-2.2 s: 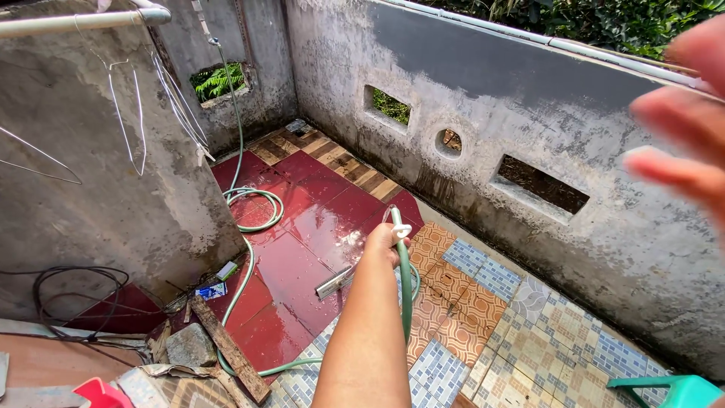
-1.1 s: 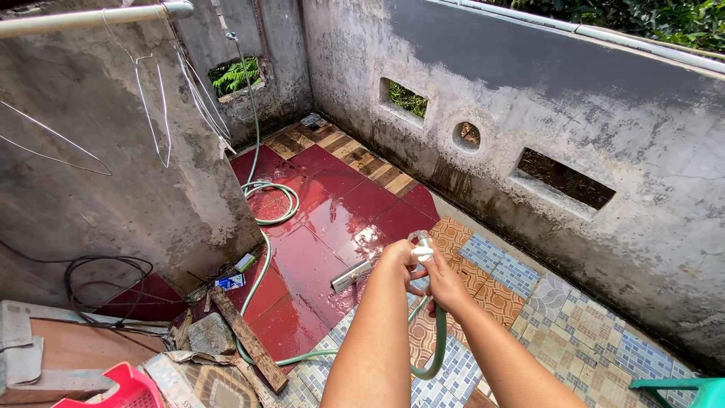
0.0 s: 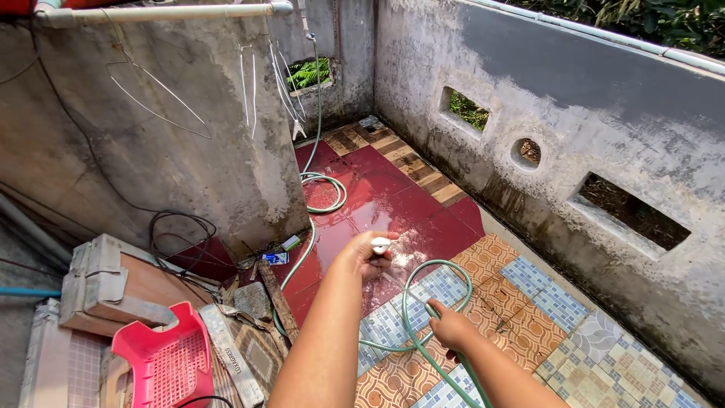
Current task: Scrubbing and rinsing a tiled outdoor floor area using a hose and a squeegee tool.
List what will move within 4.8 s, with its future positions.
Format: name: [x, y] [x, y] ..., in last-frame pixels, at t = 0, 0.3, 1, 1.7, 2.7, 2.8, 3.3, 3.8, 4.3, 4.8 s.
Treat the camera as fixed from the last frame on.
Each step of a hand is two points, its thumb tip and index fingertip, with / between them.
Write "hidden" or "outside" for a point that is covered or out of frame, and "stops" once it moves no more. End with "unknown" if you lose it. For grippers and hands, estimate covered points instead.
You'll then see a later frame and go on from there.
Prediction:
green garden hose: [415, 338] [407, 326] [406, 318] [409, 329] [410, 342] stops
long-handled floor squeegee: [379, 245] [362, 242] [358, 246] [376, 277] [363, 283] [363, 282] [363, 281] [365, 281] [367, 280] [371, 275]
left hand: [391, 236]/[392, 237] [375, 230]/[379, 228] [370, 236]/[371, 231] [387, 265]/[386, 263] [368, 270]/[367, 273] [368, 269]/[365, 272] [368, 269]/[365, 271] [370, 269]/[367, 273] [372, 267]/[368, 272] [374, 264]/[372, 267]
right hand: [431, 320]/[428, 299] [417, 332]/[408, 311] [424, 339]/[409, 317] [424, 324]/[419, 305] [394, 296]/[387, 276] [391, 295]/[385, 274] [400, 296]/[395, 277] [404, 294]/[400, 276] [413, 299]/[410, 280] [421, 299]/[418, 280]

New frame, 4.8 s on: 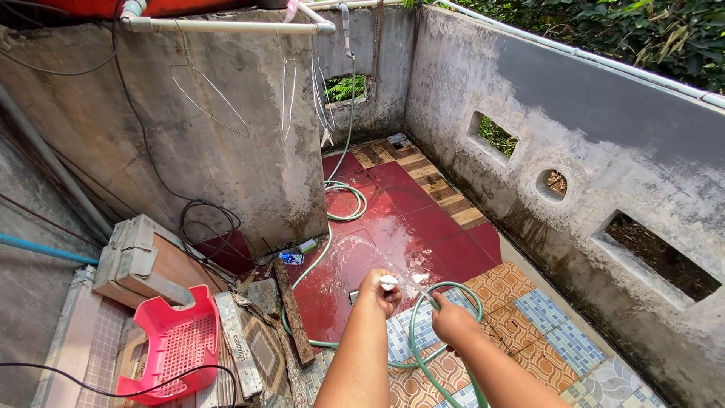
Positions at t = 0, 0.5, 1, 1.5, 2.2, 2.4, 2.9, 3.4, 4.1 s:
right hand: [433, 312]/[433, 293] [434, 306]/[435, 288] [430, 304]/[430, 285] [431, 307]/[431, 290] [446, 300]/[448, 283] [446, 295]/[450, 278] [450, 292]/[454, 275] stops

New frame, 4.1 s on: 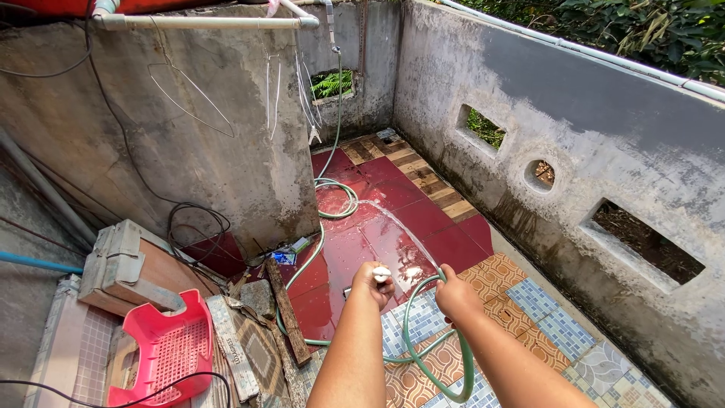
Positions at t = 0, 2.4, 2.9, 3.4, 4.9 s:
green garden hose: [411, 354] [423, 328] [425, 326] [428, 327] [403, 367]
long-handled floor squeegee: [379, 274] [363, 291] [364, 291] [365, 290] [371, 290]
left hand: [383, 266]/[381, 268] [413, 263]/[414, 269] [415, 264]/[416, 269] [417, 263]/[417, 267] [416, 279]/[417, 281]
right hand: [440, 281]/[445, 265] outside/[694, 203] unknown

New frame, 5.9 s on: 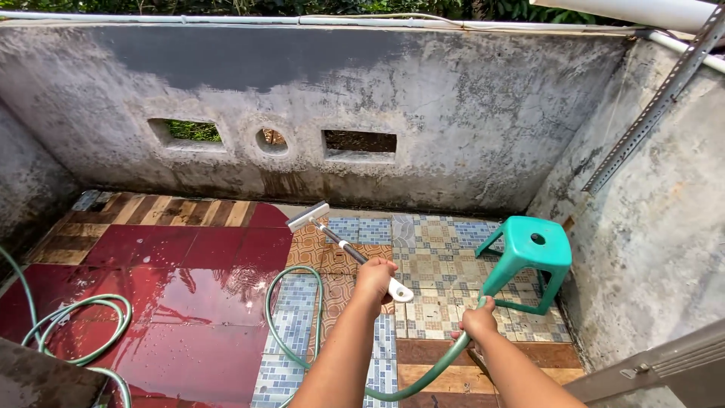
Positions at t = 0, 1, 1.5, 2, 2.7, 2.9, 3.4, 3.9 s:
green garden hose: [300, 360] [337, 348] stops
long-handled floor squeegee: [351, 250] [423, 271] [420, 270] [420, 269] stops
left hand: [393, 268]/[393, 267] [443, 277]/[440, 279] [436, 275]/[432, 276] [439, 274]/[436, 275] [434, 264]/[431, 265] stops
right hand: [468, 315]/[486, 295] [495, 296]/[505, 273] [496, 290]/[506, 266] [500, 273]/[514, 251] [491, 279]/[499, 252] [481, 279]/[487, 253] [488, 282]/[495, 257] [475, 281]/[481, 258]

